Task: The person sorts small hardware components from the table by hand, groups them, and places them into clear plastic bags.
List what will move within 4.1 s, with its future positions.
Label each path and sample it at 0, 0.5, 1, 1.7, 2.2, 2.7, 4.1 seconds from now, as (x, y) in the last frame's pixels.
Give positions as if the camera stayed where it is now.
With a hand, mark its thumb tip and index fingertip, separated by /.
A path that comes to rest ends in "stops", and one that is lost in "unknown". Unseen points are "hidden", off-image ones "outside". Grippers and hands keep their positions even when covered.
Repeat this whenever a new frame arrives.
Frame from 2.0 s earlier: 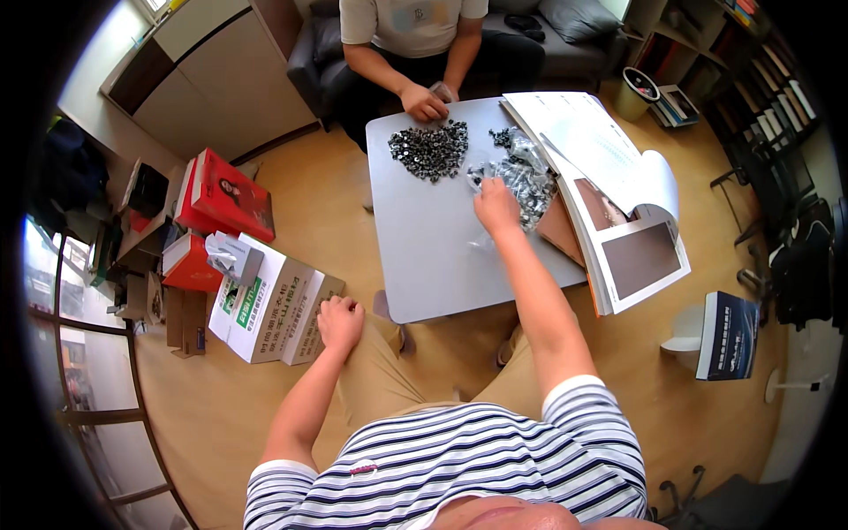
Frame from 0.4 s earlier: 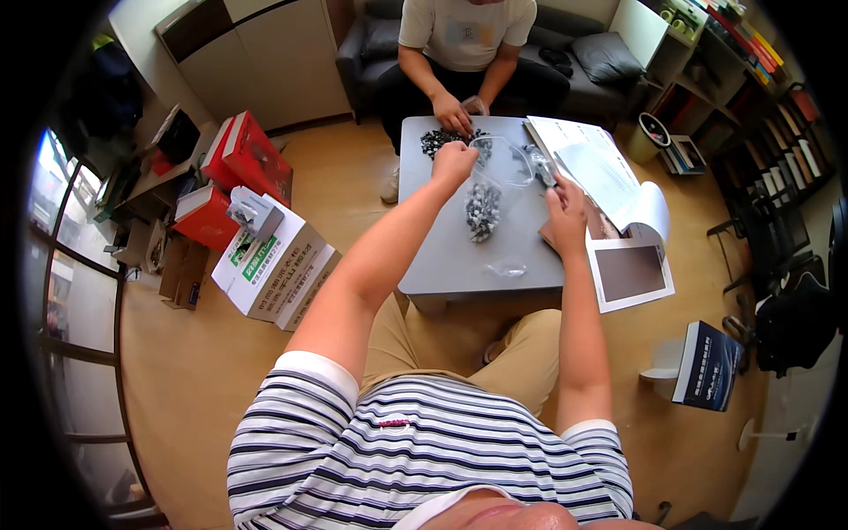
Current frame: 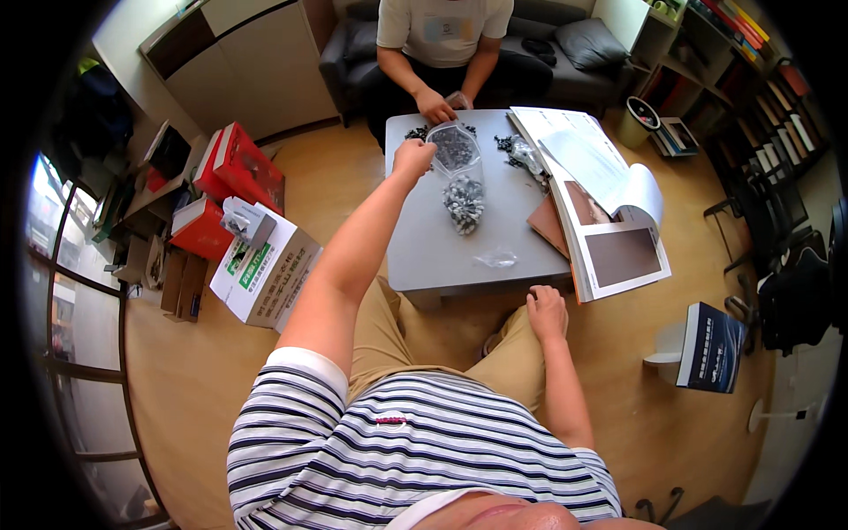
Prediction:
large clear plastic bag: (458, 176) (455, 179) (455, 177) (455, 178) (420, 205) (420, 214) (441, 219)
pile of black-and-white hardware components: (464, 204) (462, 203) (462, 203) (464, 204) (447, 207) (450, 213) (472, 221)
left hand: (433, 148)/(428, 156) (431, 155)/(423, 157) (432, 156)/(421, 152) (432, 164)/(422, 157) (381, 224)/(375, 212) (386, 236)/(380, 224) (408, 241)/(403, 230)

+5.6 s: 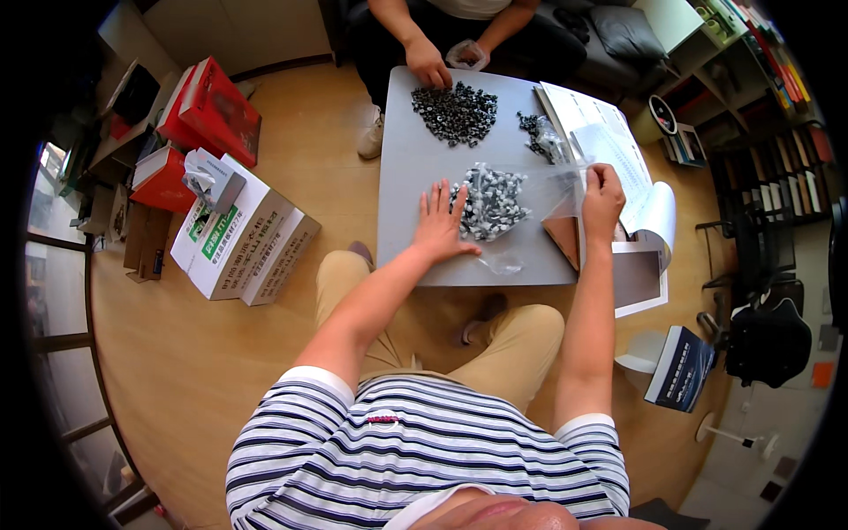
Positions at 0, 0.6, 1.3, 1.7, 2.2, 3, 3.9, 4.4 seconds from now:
large clear plastic bag: (527, 196) (547, 181) (598, 171) (466, 217) (266, 256) (394, 325) (411, 311) (423, 301)
small clear plastic bag: (501, 264) (501, 264) (501, 264) (501, 264) (536, 224) (543, 174) stops
left hand: (476, 250)/(461, 184) (504, 238)/(488, 179) (464, 198)/(442, 170) (393, 203)/(402, 185) (237, 273)/(227, 256) (385, 318)/(386, 305) (401, 301)/(403, 292) (413, 297)/(412, 282)
right hand: (589, 171)/(590, 171) (600, 152)/(601, 153) (664, 173)/(663, 171) (565, 232)/(560, 229) (540, 228)/(544, 221) (479, 227)/(490, 205) (544, 226)/(528, 210) unknown

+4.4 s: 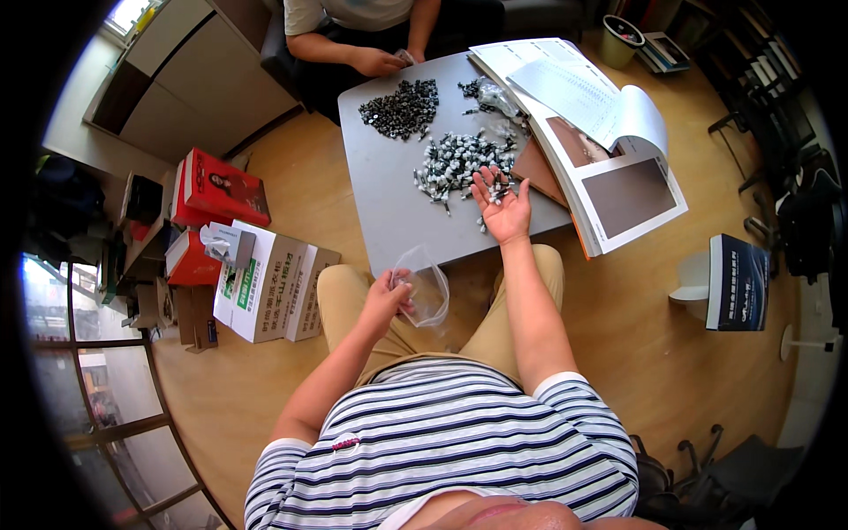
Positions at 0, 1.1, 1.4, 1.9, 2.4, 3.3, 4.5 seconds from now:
large clear plastic bag: (421, 288) (439, 285) (449, 288) (442, 287) (449, 288) (459, 289) (467, 283)
left hand: (408, 286)/(408, 273) (420, 272)/(420, 258) (420, 278)/(421, 266) (419, 282)/(419, 271) (428, 286)/(428, 276) (443, 287)/(440, 284) (451, 278)/(451, 278)

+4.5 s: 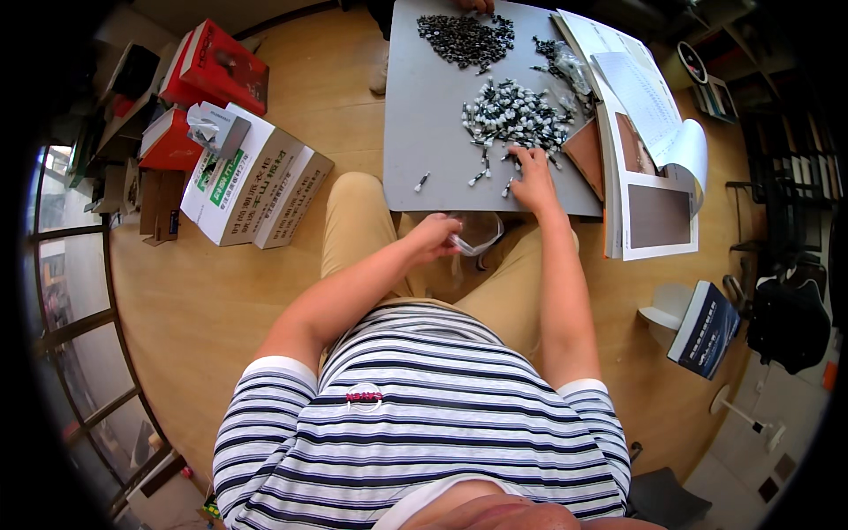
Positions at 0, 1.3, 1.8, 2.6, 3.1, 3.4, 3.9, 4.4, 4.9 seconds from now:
right hand: (518, 179)/(513, 147) (491, 193)/(497, 183) (474, 218)/(479, 213) (491, 170)/(482, 152) (492, 167)/(479, 154) (437, 185)/(437, 160) (451, 196)/(457, 190) (493, 179)/(492, 164) (473, 172)/(470, 151)

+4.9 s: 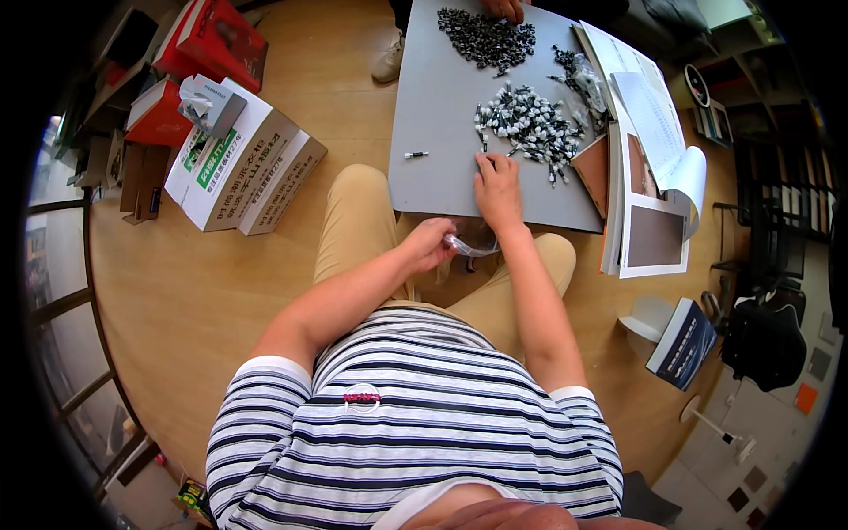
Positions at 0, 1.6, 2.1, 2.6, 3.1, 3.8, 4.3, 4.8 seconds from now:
large clear plastic bag: (470, 241) (450, 247) (471, 239) (460, 242) (470, 240) stops
right hand: (480, 176)/(481, 155) (455, 223)/(457, 217) (533, 171)/(555, 150) (474, 182)/(499, 156) (513, 196)/(525, 166) (497, 194)/(512, 175) (508, 179)/(513, 175) (504, 200)/(500, 186)

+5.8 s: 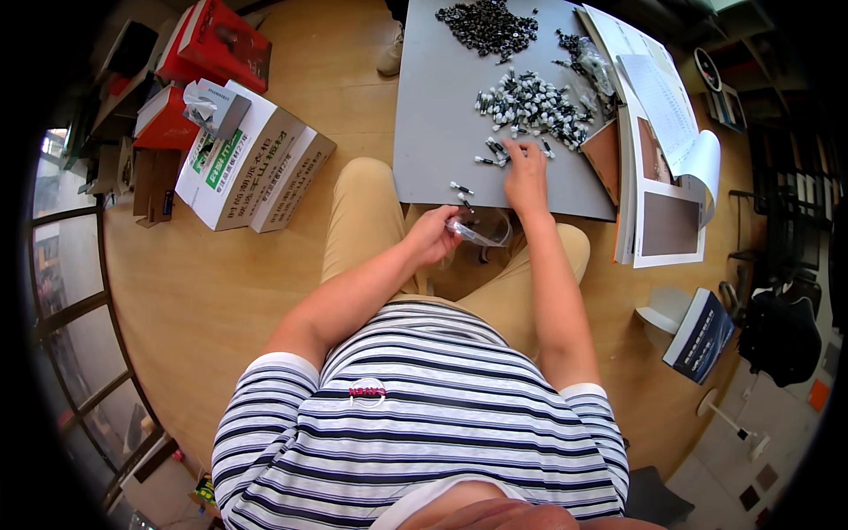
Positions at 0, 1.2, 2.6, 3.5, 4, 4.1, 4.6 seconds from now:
large clear plastic bag: (481, 229) (473, 230) (482, 91) (469, 95) (469, 95) (469, 95) (452, 46)
handful of black-and-white hardware components: hidden hidden hidden (550, 138) (549, 155) (550, 145) hidden
left hand: (453, 207)/(465, 209) (445, 211)/(460, 210) (460, 70)/(467, 60) (473, 158)/(478, 143) (507, 165)/(508, 141) (481, 151)/(487, 125) (428, 57)/(428, 58)
right hand: (517, 167)/(506, 142) (541, 156)/(557, 134) (531, 136)/(533, 134) (585, 136)/(554, 122) (588, 151)/(556, 136) (589, 137)/(555, 125) (540, 76)/(543, 69)

